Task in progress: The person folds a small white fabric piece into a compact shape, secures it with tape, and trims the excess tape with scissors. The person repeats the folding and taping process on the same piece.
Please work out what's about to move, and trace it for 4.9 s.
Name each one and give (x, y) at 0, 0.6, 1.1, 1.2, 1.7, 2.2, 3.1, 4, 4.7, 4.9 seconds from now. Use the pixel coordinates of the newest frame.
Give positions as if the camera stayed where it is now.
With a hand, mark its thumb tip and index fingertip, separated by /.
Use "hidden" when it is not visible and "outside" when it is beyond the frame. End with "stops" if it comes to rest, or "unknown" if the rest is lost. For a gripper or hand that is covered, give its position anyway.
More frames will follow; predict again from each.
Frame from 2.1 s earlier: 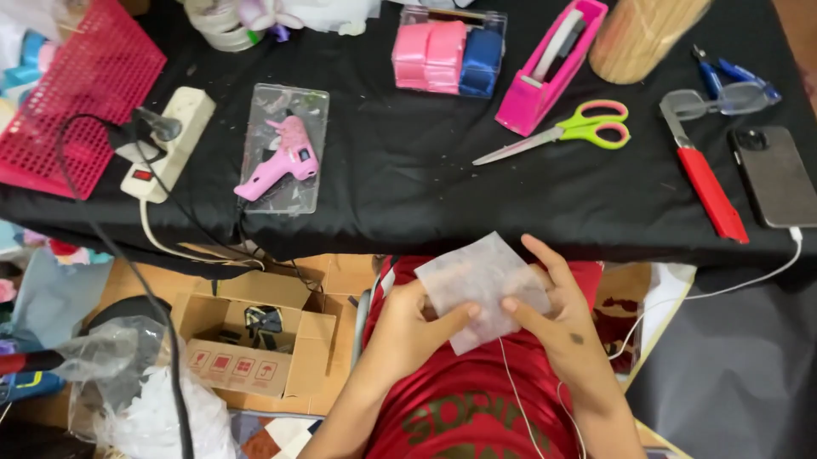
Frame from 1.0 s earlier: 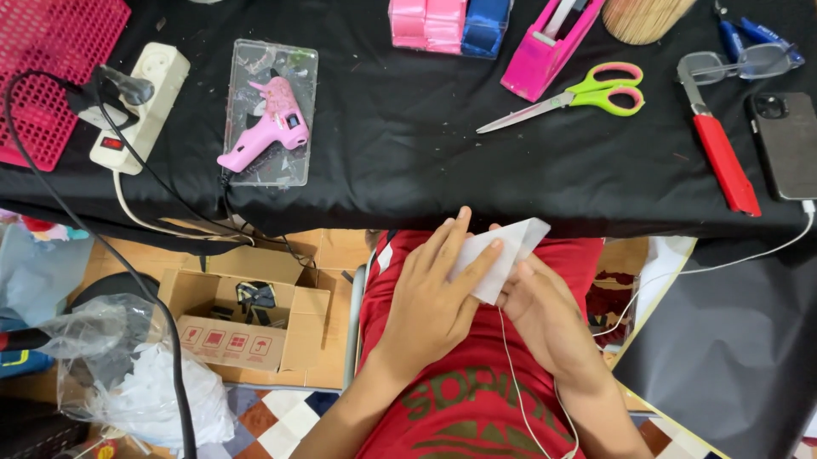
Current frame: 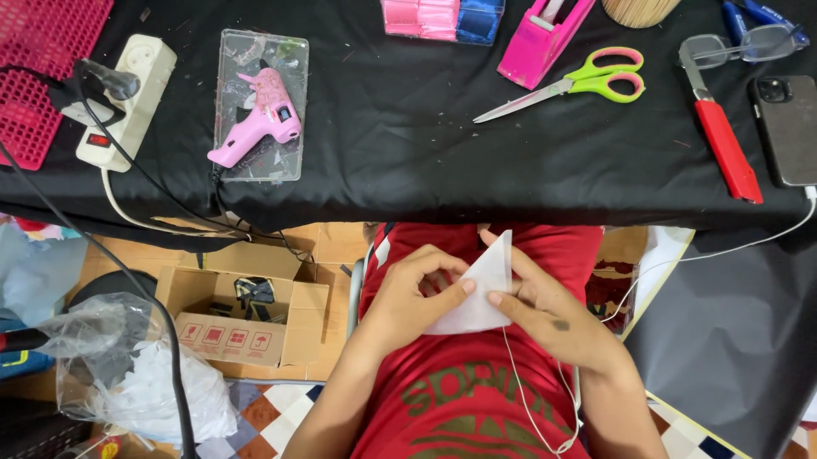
small white fabric piece: (481, 292) (472, 283) (488, 295) (488, 304) (491, 313) (494, 293) (497, 294) (497, 275) (509, 278) (509, 276)
left hand: (469, 290)/(471, 274) (457, 278)/(457, 275) (470, 298)/(475, 282) (468, 298)/(479, 281) (474, 290)/(484, 275) (470, 277)/(483, 264) stops
right hand: (491, 296)/(477, 229) (496, 293)/(477, 283) (500, 290)/(501, 292) (507, 291)/(505, 290) (517, 302)/(498, 303) (509, 284)/(497, 267) (531, 275)/(512, 254) (485, 279)/(470, 271) (498, 284)/(488, 287) (500, 283)/(491, 286)

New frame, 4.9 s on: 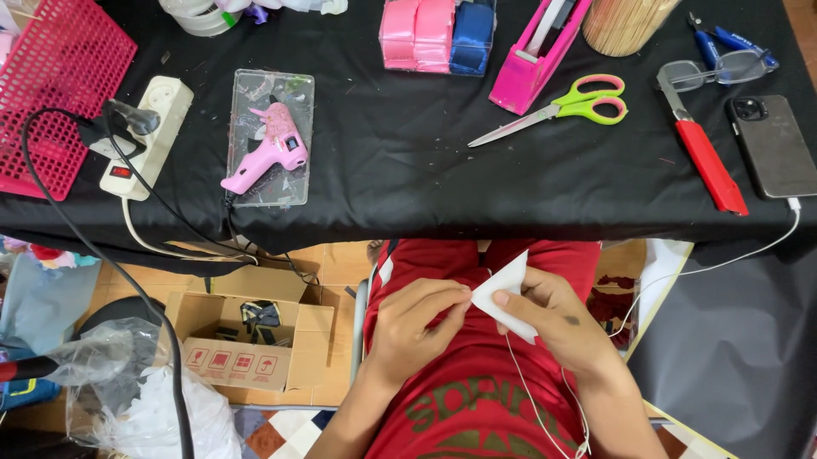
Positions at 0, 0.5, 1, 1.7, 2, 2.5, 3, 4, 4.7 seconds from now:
left hand: (466, 297)/(468, 295) (463, 295)/(468, 301) (467, 297)/(468, 297) (467, 297)/(469, 299) (466, 294)/(466, 303) (466, 291)/(467, 294) (478, 298)/(479, 294) (476, 287)/(479, 298) (485, 306)/(493, 325)
right hand: (495, 297)/(487, 300) (496, 292)/(481, 296) (482, 302)/(476, 313) (482, 297)/(490, 311) (482, 289)/(479, 310) (486, 285)/(479, 303) (486, 285)/(473, 292) (487, 282)/(474, 294) (492, 299)/(475, 309)

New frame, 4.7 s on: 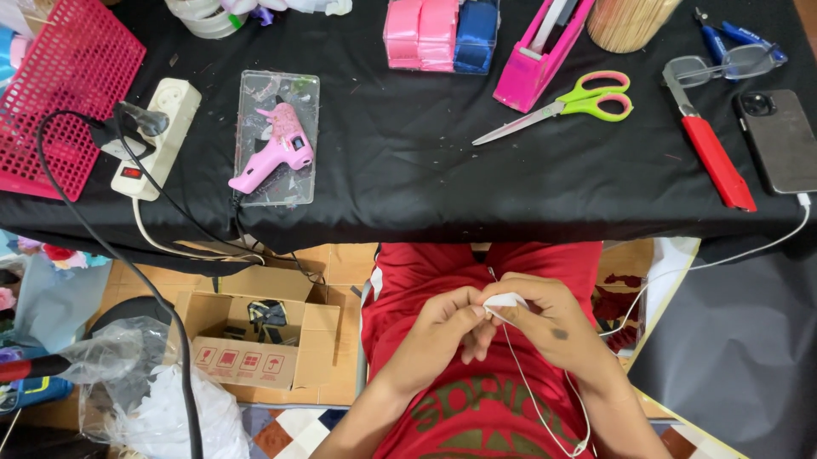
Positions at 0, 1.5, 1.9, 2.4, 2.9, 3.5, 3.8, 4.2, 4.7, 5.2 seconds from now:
small white fabric piece: (503, 301) (462, 278) (488, 313) (498, 329) (514, 293) (508, 286) (496, 295) (486, 309) (494, 278) (475, 303)
left hand: (486, 307)/(493, 326) (450, 295)/(455, 300) (482, 314)/(489, 320) (479, 315)/(487, 313) (475, 300)/(478, 306) (471, 287)/(471, 288) (463, 296)/(464, 300) (475, 311)/(477, 324) (472, 292)/(472, 296) (462, 316)/(464, 319)
right hand: (492, 300)/(476, 310) (522, 268)/(498, 260) (479, 325)/(454, 294) (488, 322)/(470, 300) (490, 297)/(483, 296) (485, 287)/(478, 283) (477, 298)/(468, 288) (472, 313)/(469, 311) (481, 289)/(483, 296) (467, 313)/(459, 326)

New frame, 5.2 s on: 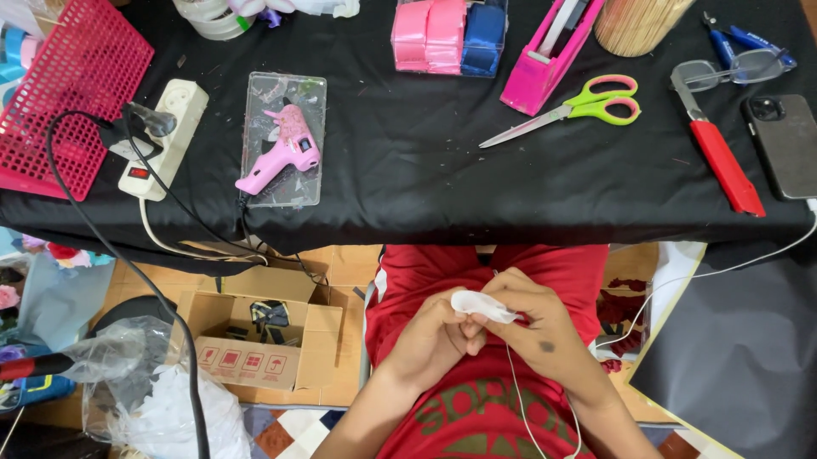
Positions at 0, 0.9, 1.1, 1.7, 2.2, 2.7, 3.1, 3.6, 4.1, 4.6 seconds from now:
small white fabric piece: (480, 305) (473, 288) (462, 301) (484, 317) (468, 330) (483, 340) (483, 305) (480, 296) (493, 329) (516, 290)
left hand: (466, 318)/(469, 321) (454, 300)/(455, 303) (450, 296)/(450, 300) (485, 315)/(472, 317) (468, 315)/(468, 315) (481, 334)/(476, 336) (469, 305)/(465, 312) (458, 297)/(462, 298) (485, 322)/(485, 322) (484, 307)/(482, 307)
right hand: (472, 315)/(465, 328) (489, 303)/(488, 297) (477, 319)/(476, 323) (475, 323)/(493, 324) (487, 336)/(473, 288) (478, 350)/(466, 313) (505, 327)/(474, 309) (518, 295)/(507, 277) (490, 327)/(474, 314) (491, 299)/(487, 303)

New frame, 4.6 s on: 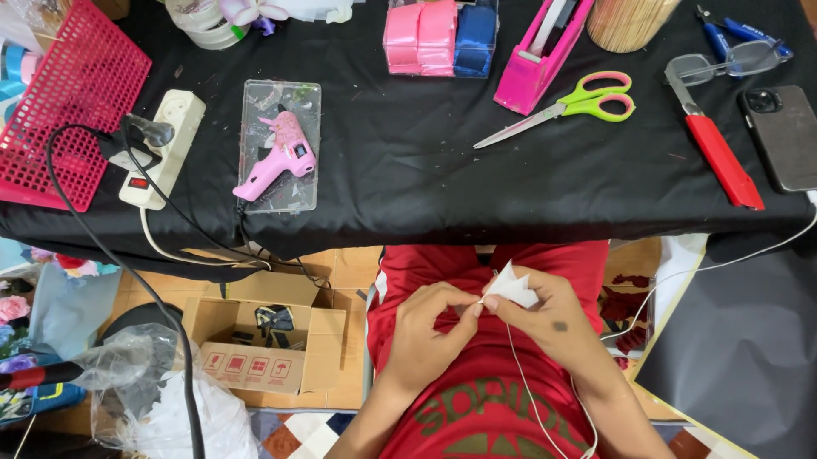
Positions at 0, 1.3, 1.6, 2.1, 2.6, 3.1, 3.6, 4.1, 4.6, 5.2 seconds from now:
small white fabric piece: (511, 288) (474, 281) (474, 282) (466, 278) (466, 275) (481, 271) (483, 279) (471, 286) (476, 308) (475, 292)
left hand: (479, 306)/(477, 306) (462, 294)/(456, 282) (464, 289)/(471, 278) (458, 289)/(437, 301) (454, 293)/(443, 287) (455, 296)/(440, 299) (463, 296)/(467, 277) (471, 304)/(470, 290) (481, 326)/(476, 320) (471, 302)/(473, 297)
right hand: (486, 298)/(483, 302) (485, 292)/(484, 274) (516, 295)/(493, 264) (488, 286)/(490, 266) (496, 288)/(479, 285) (473, 306)/(475, 294) (480, 300)/(476, 295) (485, 308)/(482, 302) (484, 318)/(504, 296) (483, 316)/(478, 290)

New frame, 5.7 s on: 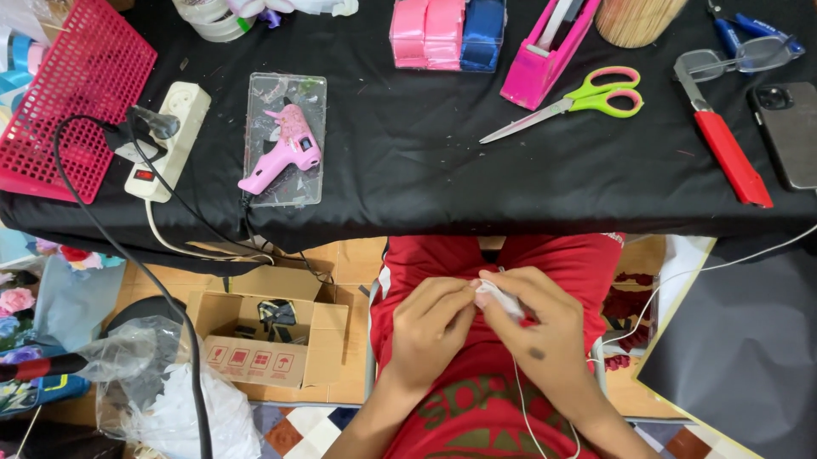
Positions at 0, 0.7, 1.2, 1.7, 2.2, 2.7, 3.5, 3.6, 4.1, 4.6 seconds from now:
small white fabric piece: (499, 298) (505, 302) (492, 274) (490, 321) (518, 310) (518, 314) (502, 302) (500, 300) (491, 294) (515, 322)
left hand: (475, 290)/(478, 291) (469, 301)/(479, 302) (468, 292)/(467, 295) (469, 310)/(475, 308) (471, 307)/(484, 305) (486, 320)/(488, 311) (475, 311)/(477, 319) (475, 314)/(481, 320) (452, 301)/(460, 298) (491, 316)/(498, 316)
right hand: (481, 296)/(481, 276) (499, 284)/(487, 281) (471, 328)/(445, 320) (507, 326)/(466, 292) (504, 315)/(490, 296) (502, 319)/(483, 314) (485, 317)/(469, 281) (482, 320)/(472, 288) (571, 298)/(529, 275) (493, 333)/(477, 289)

